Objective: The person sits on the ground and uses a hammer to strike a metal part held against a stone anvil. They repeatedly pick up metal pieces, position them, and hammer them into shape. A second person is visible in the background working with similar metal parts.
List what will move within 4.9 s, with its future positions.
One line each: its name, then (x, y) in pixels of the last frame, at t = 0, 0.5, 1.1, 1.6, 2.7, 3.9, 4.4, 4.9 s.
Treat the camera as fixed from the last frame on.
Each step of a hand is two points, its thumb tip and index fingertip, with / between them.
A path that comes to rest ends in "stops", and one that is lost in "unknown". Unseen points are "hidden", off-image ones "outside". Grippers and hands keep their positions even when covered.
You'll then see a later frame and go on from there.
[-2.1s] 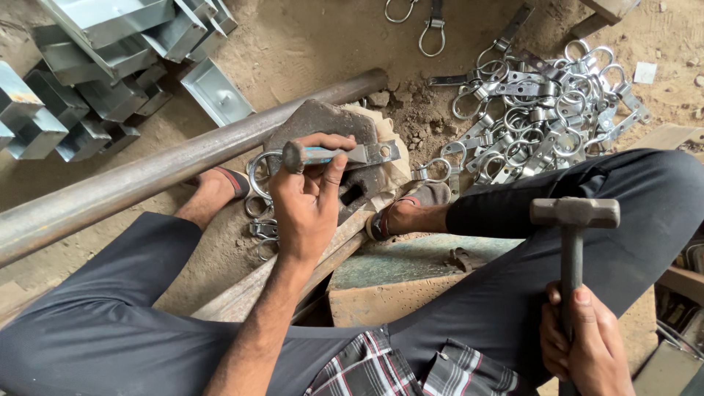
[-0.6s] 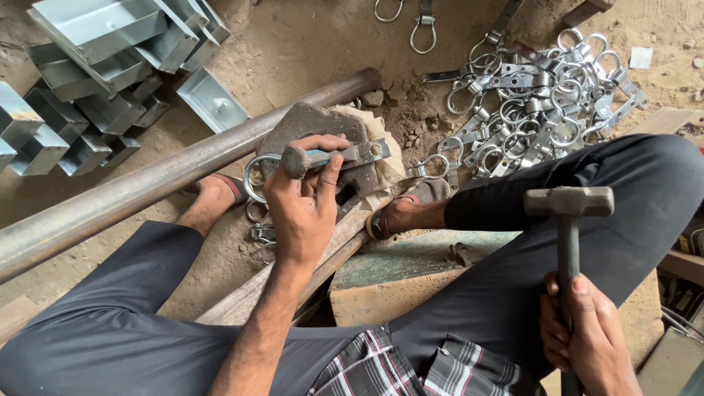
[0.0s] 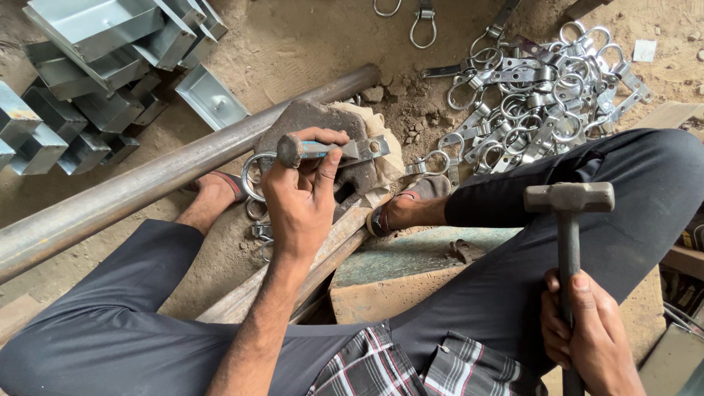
steel hammer: (569, 243) (553, 244) outside (527, 256) (530, 264) (587, 265) (552, 266) (536, 268)
steel punch: (312, 151) (327, 152) (345, 157) (301, 155) (327, 163) (331, 153) (309, 157) (338, 164)
left hand: (338, 147)/(335, 139) (347, 152)/(347, 145) (354, 167)/(347, 143) (323, 159)/(322, 148) (345, 166)/(347, 155) (353, 157)/(358, 150) (336, 161)/(339, 154) (349, 166)/(353, 156)
right hand: (580, 271)/(545, 287) (553, 276)/(531, 292) (413, 338)/(431, 296) (526, 294)/(502, 294) (535, 299)/(511, 301) (603, 290)/(561, 298) (563, 288)/(537, 302) (533, 287)/(515, 300)

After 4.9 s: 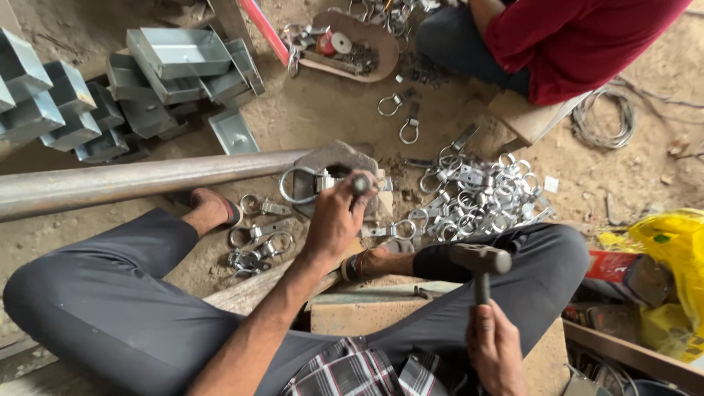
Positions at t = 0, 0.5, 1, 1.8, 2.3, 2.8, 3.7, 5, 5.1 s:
steel hammer: (482, 288) (403, 216) (489, 297) (486, 286) (480, 286) (481, 282) (481, 282) (400, 202) (406, 195)
steel punch: (360, 186) (374, 192) (334, 166) (341, 162) (353, 165) (333, 158) (335, 163) (368, 176) (373, 179)
left hand: (369, 188)/(371, 183) (375, 198)/(374, 184) (352, 171)/(356, 167) (359, 168)/(360, 164) (366, 173)/(366, 168) (354, 164)/(355, 162) (354, 167)/(355, 166) (380, 185)/(375, 171) (377, 183)/(373, 173)
right hand: (480, 300)/(466, 317) (412, 240)/(412, 241) (493, 308)/(475, 327) (490, 301)/(475, 323) (484, 299)/(470, 323) (485, 296)/(471, 320) (487, 296)/(471, 319) (405, 223)/(403, 231) (415, 229)/(407, 237)

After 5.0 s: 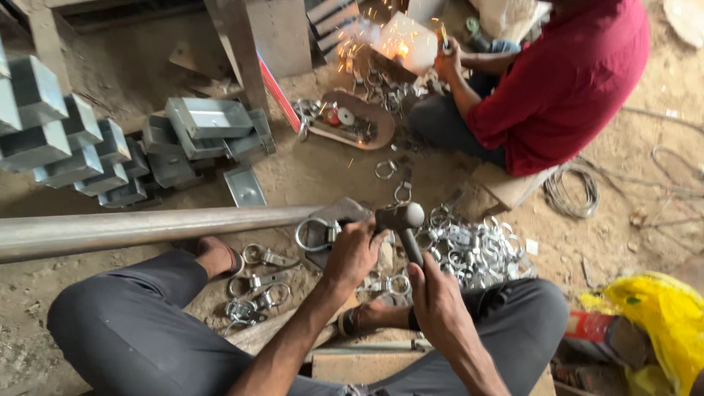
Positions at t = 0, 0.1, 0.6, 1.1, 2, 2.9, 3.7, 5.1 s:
steel hammer: (411, 245) (416, 239) (458, 238) (450, 271) (497, 326) (598, 359) (500, 327) (438, 247)
steel punch: (380, 223) (383, 226) (383, 227) (374, 218) (352, 212) (379, 227) (353, 203) (384, 219)
left hand: (390, 231)/(385, 219) (387, 230)/(383, 221) (384, 229)/(381, 219) (384, 226)/(383, 218) (370, 217)/(371, 215) (380, 232)/(379, 219) (369, 209)/(370, 204) (381, 224)/(378, 211)
right hand: (416, 263)/(414, 271) (425, 269)/(418, 277) (456, 272)/(447, 276) (464, 298)/(450, 309) (503, 341)/(486, 358) (489, 285)/(474, 285) (502, 344)/(487, 362) (441, 271)/(441, 286)

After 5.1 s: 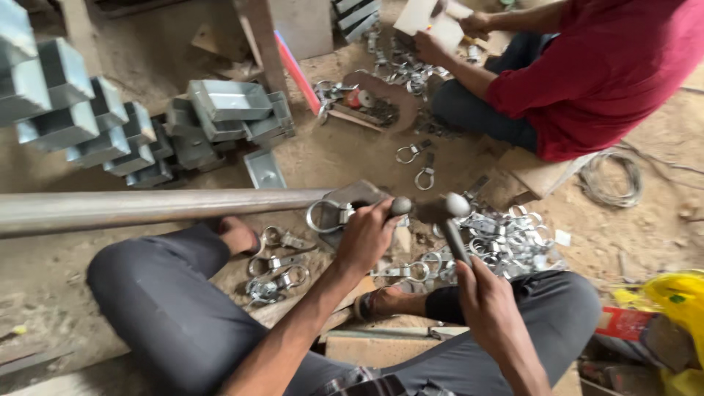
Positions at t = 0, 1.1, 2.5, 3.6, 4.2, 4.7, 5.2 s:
steel hammer: (454, 239) (493, 304) (411, 210) (592, 250) (509, 154) (396, 206) (597, 210)
metal strap with large ring: (344, 216) (344, 216) (334, 219) (335, 224) (337, 225) (335, 226) (341, 238)
left hand: (395, 213)/(391, 200) (366, 360)/(366, 325) (302, 255)/(312, 248) (307, 245)/(315, 253) (307, 246)/(315, 254) (304, 245)/(314, 254) (323, 295)/(335, 263)
right hand: (456, 264)/(456, 279) (498, 321)/(487, 346) (421, 237)/(421, 262) (571, 277)/(521, 253) (513, 204)/(485, 214) (412, 236)/(409, 262) (571, 237)/(521, 237)

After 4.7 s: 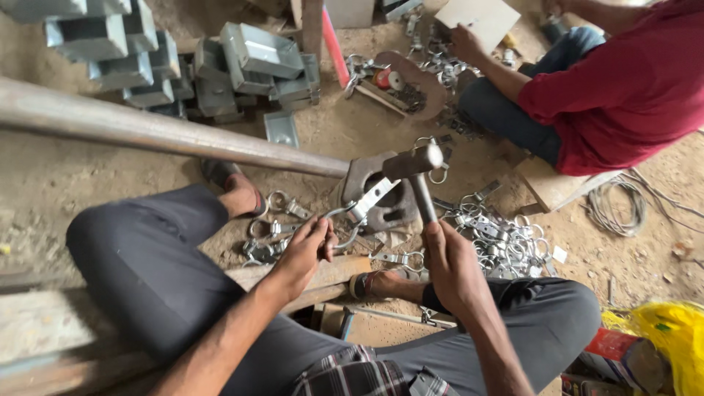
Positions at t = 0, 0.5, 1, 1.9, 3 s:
steel hammer: (424, 200) (653, 236) (593, 220) (450, 192) (465, 252)
metal strap with large ring: (362, 208) (364, 222) (366, 212) (364, 215) (378, 189)
left hand: (321, 222)/(330, 234) (329, 275)/(347, 246) (329, 269)/(344, 245) (326, 251)/(342, 242) (326, 198)/(351, 191)
right hand: (435, 232)/(425, 258) (622, 257)/(560, 251) (578, 251)/(529, 245) (445, 226)/(433, 230) (472, 271)/(456, 289)

